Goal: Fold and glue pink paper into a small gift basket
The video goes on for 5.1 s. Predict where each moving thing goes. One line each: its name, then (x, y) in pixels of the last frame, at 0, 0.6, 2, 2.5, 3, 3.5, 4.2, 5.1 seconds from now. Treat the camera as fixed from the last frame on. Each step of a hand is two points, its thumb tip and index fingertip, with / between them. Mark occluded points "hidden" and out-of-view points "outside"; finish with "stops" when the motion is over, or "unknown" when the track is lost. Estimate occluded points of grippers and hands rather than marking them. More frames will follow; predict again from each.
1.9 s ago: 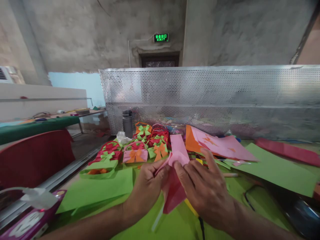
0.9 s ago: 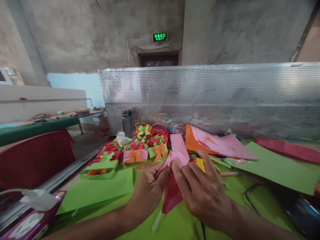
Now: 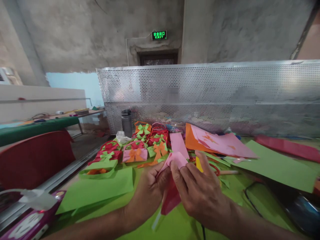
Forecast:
folded pink paper basket: (172, 181) (171, 181) (180, 200) (176, 197) (176, 198) (176, 201) (172, 186) (175, 183)
left hand: (179, 170)/(175, 182) (170, 165)/(170, 179) (173, 170)/(161, 186) (175, 171)/(176, 174) (171, 171)/(172, 179) (172, 175)/(166, 184) (169, 165)/(167, 173) (170, 165)/(161, 176)
right hand: (180, 180)/(171, 164) (179, 179)/(170, 165) (179, 165)/(186, 175) (176, 169)/(183, 177) (175, 167)/(183, 177) (172, 171)/(180, 180) (175, 164)/(184, 174) (178, 162)/(176, 167)

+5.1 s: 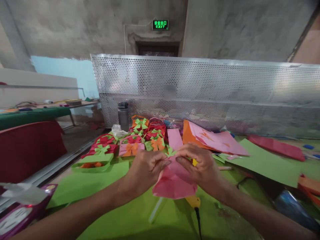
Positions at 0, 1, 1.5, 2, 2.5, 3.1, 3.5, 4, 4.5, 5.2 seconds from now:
folded pink paper basket: (174, 179) (177, 189) (173, 186) (172, 190) (173, 187) (175, 190) (177, 185) (182, 181) (179, 181) (181, 185)
left hand: (169, 160)/(160, 171) (171, 165)/(164, 172) (173, 166)/(162, 171) (172, 171)/(161, 174) (171, 171)/(165, 177) (173, 175)/(155, 177) (172, 174)/(155, 178) (168, 170)/(160, 179) (168, 174)/(162, 188) (170, 182)/(162, 191)
right hand: (178, 157)/(176, 163) (175, 160)/(178, 168) (174, 169)/(181, 172) (174, 174)/(185, 173) (174, 170)/(189, 169) (178, 170)/(189, 174) (179, 166)/(187, 172) (185, 164)/(190, 168) (184, 164)/(189, 169) (183, 168)/(187, 173)

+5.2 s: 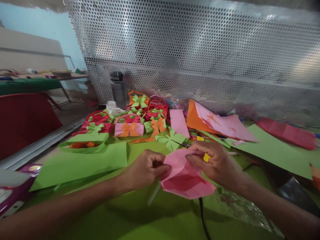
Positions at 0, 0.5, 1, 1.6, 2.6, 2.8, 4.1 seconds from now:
folded pink paper basket: (186, 174) (184, 184) (188, 185) (192, 171) (187, 164) (186, 169) (178, 150)
left hand: (171, 169)/(162, 178) (178, 169)/(170, 178) (178, 175)/(166, 181) (161, 169)/(168, 173) (166, 159)/(172, 162) (166, 155)/(173, 155) (173, 162)/(171, 180)
right hand: (189, 155)/(193, 162) (188, 161)/(199, 169) (191, 161)/(202, 171) (200, 148)/(202, 154) (203, 147)/(202, 151) (198, 150)/(197, 156) (178, 180)/(185, 189)

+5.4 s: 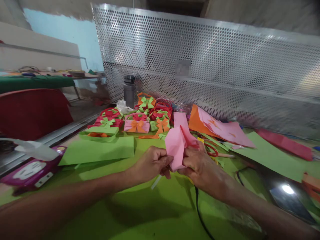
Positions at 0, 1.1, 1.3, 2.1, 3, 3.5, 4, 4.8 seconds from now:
left hand: (178, 159)/(172, 171) (172, 156)/(169, 166) (171, 156)/(169, 166) (166, 168)/(173, 174) (172, 162)/(171, 173) (179, 160)/(170, 178) (177, 162)/(170, 175) (163, 172)/(176, 174)
right hand: (180, 168)/(180, 176) (178, 159)/(182, 172) (179, 159)/(184, 171) (177, 159)/(178, 167) (178, 160)/(178, 168) (180, 160)/(177, 168) (180, 159)/(180, 168) (177, 159)/(180, 168)

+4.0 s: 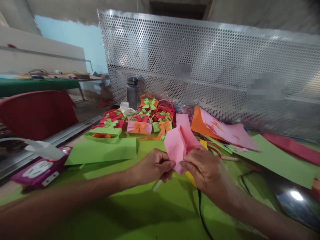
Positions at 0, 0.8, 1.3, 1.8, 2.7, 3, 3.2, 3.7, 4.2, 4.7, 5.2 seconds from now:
folded pink paper basket: (181, 147) (183, 149) (186, 149) (188, 147) (177, 151) (183, 154) (184, 155) (180, 157) (171, 145) (173, 143) (176, 144)
left hand: (180, 164)/(172, 177) (166, 173)/(179, 176) (183, 172)/(184, 177) (175, 158)/(174, 163) (161, 147)/(165, 147) (162, 139)/(161, 133) (167, 142)/(171, 132) (179, 170)/(176, 172) (170, 148)/(167, 152) (173, 158)/(173, 153) unknown
right hand: (183, 161)/(183, 170) (180, 161)/(183, 170) (178, 163)/(180, 172) (177, 162)/(172, 156) (201, 159)/(182, 155) (197, 154)/(195, 159) (196, 154)/(194, 159) (188, 155)/(183, 154) (186, 156)/(184, 155) (182, 159)/(181, 160) (182, 161)/(179, 162)

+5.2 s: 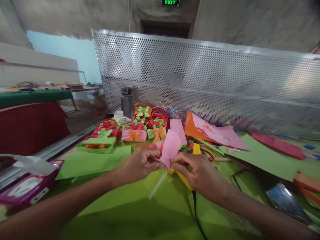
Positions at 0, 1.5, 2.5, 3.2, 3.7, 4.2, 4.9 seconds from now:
folded pink paper basket: (169, 149) (170, 167) (168, 165) (160, 157) (159, 157) (162, 156) (172, 174)
right hand: (175, 166)/(173, 167) (175, 176)/(179, 181) (182, 164)/(173, 152) (181, 157)/(183, 162) (172, 163)/(179, 176) (177, 155)/(177, 155) (177, 150)/(179, 158)

